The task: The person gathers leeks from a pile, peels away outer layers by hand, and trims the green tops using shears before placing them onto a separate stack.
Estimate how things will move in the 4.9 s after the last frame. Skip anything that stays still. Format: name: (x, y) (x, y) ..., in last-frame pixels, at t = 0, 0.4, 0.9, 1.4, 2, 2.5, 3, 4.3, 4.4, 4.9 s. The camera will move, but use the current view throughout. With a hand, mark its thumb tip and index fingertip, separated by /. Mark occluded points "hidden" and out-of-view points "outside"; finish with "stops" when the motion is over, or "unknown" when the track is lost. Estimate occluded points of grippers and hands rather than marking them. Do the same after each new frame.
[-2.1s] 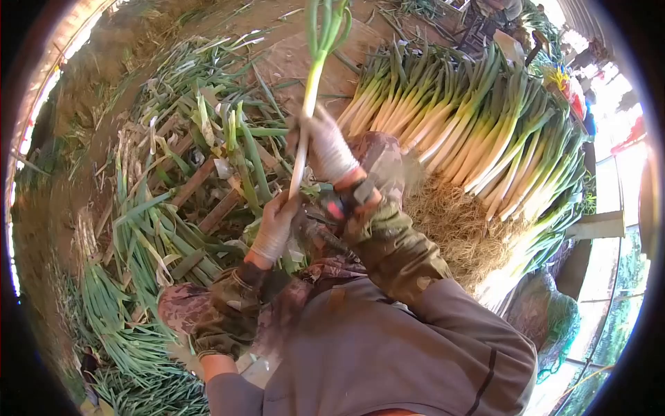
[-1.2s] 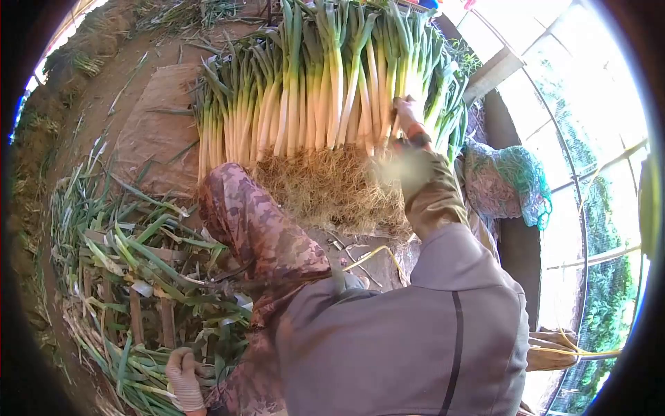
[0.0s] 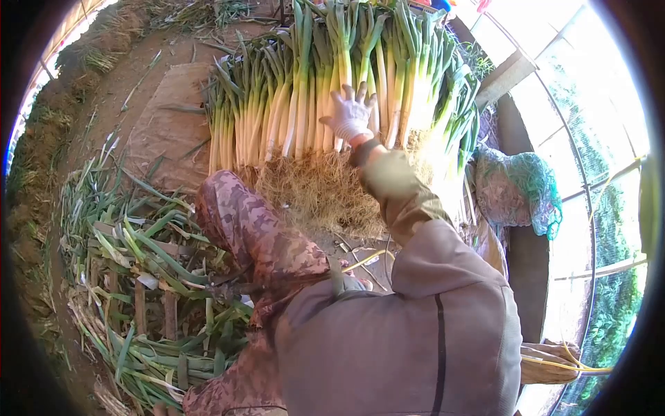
long-tipped metal trimming tool: (231, 288) (231, 288) (231, 288) (231, 288) (231, 288) (231, 288) (215, 315) (174, 234) (169, 233) (160, 276)
bunch of loose leek leaves and peelings: hidden hidden hidden hidden hidden (163, 282) (163, 282) (120, 249) (88, 242) hidden
left hand: (166, 387)/(159, 380) (183, 331)/(180, 328) (188, 316)/(186, 311) unknown
right hand: (322, 117)/(334, 91) (349, 86)/(358, 60) (360, 81)/(372, 51) (351, 82)/(368, 53) (381, 91)/(412, 71) (182, 214)/(174, 189) (216, 318)/(222, 315) (171, 234)/(177, 237) (167, 233)/(174, 236) (161, 276)/(163, 280)

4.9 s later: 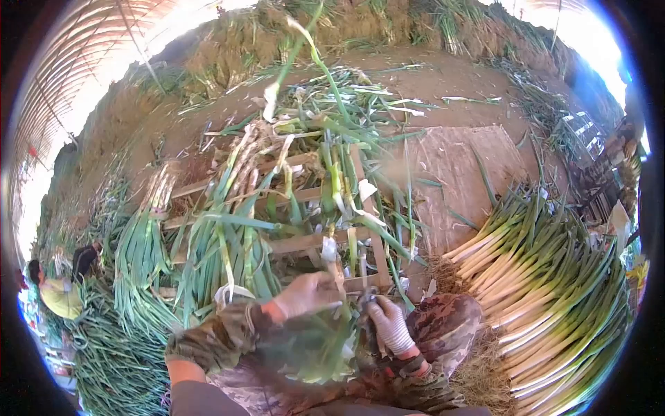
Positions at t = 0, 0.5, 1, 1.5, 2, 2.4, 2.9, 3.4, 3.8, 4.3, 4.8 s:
long-tipped metal trimming tool: (366, 298) (205, 359) (286, 322) (290, 316) (302, 339) (299, 323) (291, 295) (278, 253) (275, 223) (306, 315) (286, 269)
thick leek: hidden hidden (234, 279) (258, 262) (271, 283) (271, 277) (270, 274) (268, 265) (269, 259) (274, 263) (273, 255)
left hand: (340, 297)/(338, 284) (195, 338)/(196, 336) (237, 330)/(232, 319) (271, 280)/(257, 274) (289, 305)/(273, 296) (287, 306)/(272, 296) (285, 306)/(273, 297) (288, 303)/(274, 296) (289, 296)/(274, 293) stops
right hand: (369, 305)/(363, 303) (255, 385)/(242, 353) (295, 348)/(294, 327) (296, 346)/(302, 317) (308, 363)/(313, 337) (307, 345)/(312, 324) (302, 317)/(306, 295) (286, 269)/(292, 257) (280, 237)/(288, 226) (313, 335)/(314, 313) (294, 288)/(299, 272)

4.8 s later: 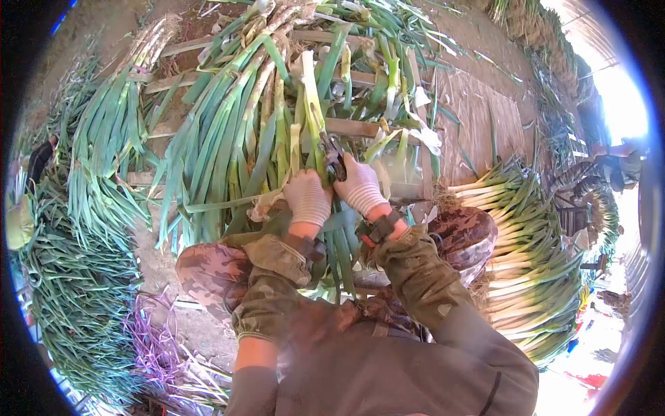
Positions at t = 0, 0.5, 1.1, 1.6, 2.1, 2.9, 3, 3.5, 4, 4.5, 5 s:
long-tipped metal trimming tool: (332, 154) (328, 93) (391, 230) (366, 208) (335, 207) (358, 251) (358, 246) (358, 210) (358, 164) (357, 147) (343, 198)
thick leek: (316, 133) (319, 136) (359, 152) (380, 157) stops
slender leek: hidden hidden hidden (283, 137) (291, 130) (333, 170) (333, 169) (336, 173) (339, 167) (339, 164) (355, 169)
left hand: (327, 188)/(312, 181) (334, 188)/(315, 181) (370, 195)/(356, 186) (305, 171)/(296, 159) (298, 164)/(286, 156) (328, 208)/(317, 197) (331, 210)/(321, 201) (336, 208)/(323, 200) (334, 209)/(321, 200) (335, 209)/(324, 200) (329, 216)/(327, 209)
right hand: (338, 180)/(346, 161) (329, 113)/(337, 107) (392, 257)/(398, 229) (367, 226)/(373, 196) (337, 240)/(344, 211) (357, 282)/(370, 254) (355, 276)/(368, 249) (353, 238)/(367, 223) (354, 187)/(368, 179) (353, 169)/(365, 162) (345, 231)/(352, 202)

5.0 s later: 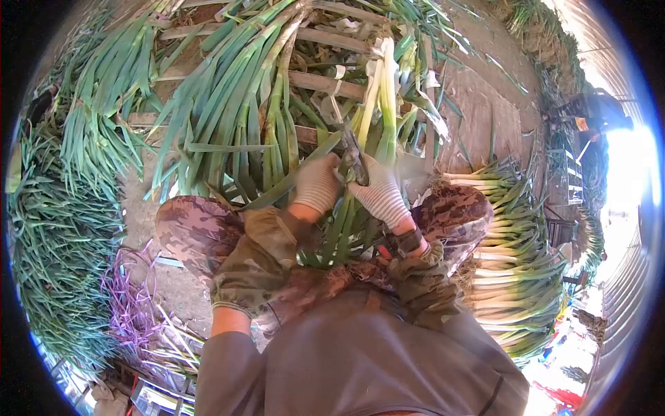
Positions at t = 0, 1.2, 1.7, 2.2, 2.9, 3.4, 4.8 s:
long-tipped metal trimming tool: (352, 151) (345, 214) (341, 190) (349, 141) (369, 186) (363, 210) (372, 215)
thin leek with brownish stem: hidden (314, 127) (313, 122) (309, 125) (321, 119) (323, 115) (342, 127)
left hand: (333, 171)/(332, 164) (320, 168)/(307, 162) (318, 164)/(309, 162) (305, 157)/(291, 151) (331, 147)/(319, 141) (326, 134)/(319, 125) (344, 156)/(344, 146)
right hand: (351, 183)/(360, 157) (349, 245)/(359, 215) (346, 218)/(354, 193) (347, 167)/(358, 156) (366, 217)/(375, 190) (364, 243)/(372, 212) (370, 245)/(376, 218)

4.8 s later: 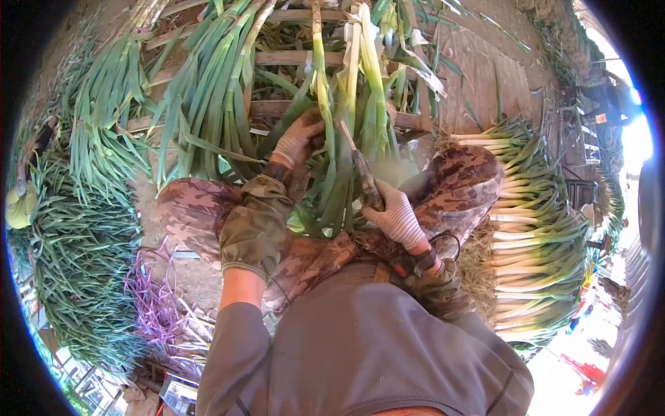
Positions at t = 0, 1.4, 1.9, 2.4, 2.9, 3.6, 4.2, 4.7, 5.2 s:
long-tipped metal trimming tool: (365, 177) (352, 164) (333, 131) (327, 100) (342, 90) (411, 99) (405, 98) (354, 137) (370, 137)
thin leek with brownish stem: (323, 94) (315, 93) (301, 83) (304, 84) (301, 78) (310, 69) hidden hidden hidden
leek with dry tan skin: hidden hidden hidden hidden hidden (256, 45) (258, 33) (245, 51) (304, 84)
left hand: (329, 121)/(330, 112) (320, 116)/(319, 109) (304, 105)/(304, 109) (302, 108)/(298, 111) (300, 100)/(287, 101) (313, 74)/(306, 72) (259, 51)/(256, 34) (233, 78)/(227, 70) (295, 102)/(289, 94)
right hand: (365, 208)/(371, 180) (356, 194)/(364, 164) (338, 160)/(347, 141) (330, 125)/(341, 117) (345, 117)/(353, 108) (399, 116)/(399, 102) (394, 126)/(394, 104) (349, 175)/(363, 142) (359, 168)/(372, 140)

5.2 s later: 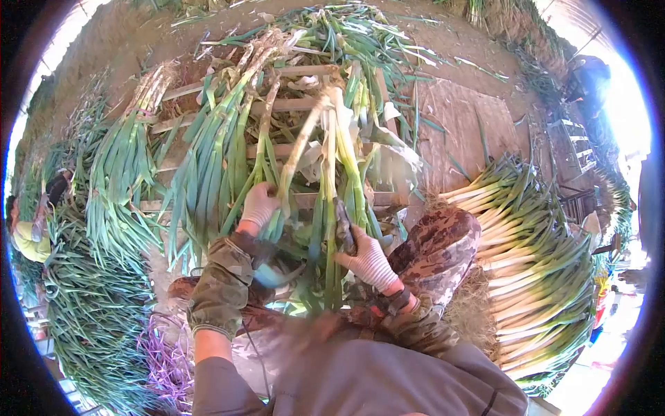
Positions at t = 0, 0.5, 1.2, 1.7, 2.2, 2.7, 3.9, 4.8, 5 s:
long-tipped metal trimming tool: (344, 226) (329, 253) (333, 275) (334, 266) (332, 258) (326, 247) (305, 173) (313, 159) (327, 201)
leek with dry tan skin: (286, 182) (295, 207) (294, 218) (294, 212) (294, 206) (292, 205) (291, 194) (299, 184) (301, 186)
thin leek with forked leaves: (263, 140) (274, 159) stops
left hand: (281, 197)/(276, 189) (295, 217)/(297, 211) (298, 234)/(300, 220) (301, 232)/(301, 219) (300, 225)/(300, 216) (296, 221)/(298, 212) (298, 223)/(301, 210) (302, 215)/(303, 205) (306, 212)/(305, 205)
right hand: (335, 255)/(347, 227) (333, 276)/(339, 249) (339, 299)/(347, 272) (337, 289)/(345, 266) (336, 285)/(340, 263) (329, 271)/(336, 250) (309, 195)/(319, 184) (313, 178)/(322, 171) (330, 224)/(337, 214)

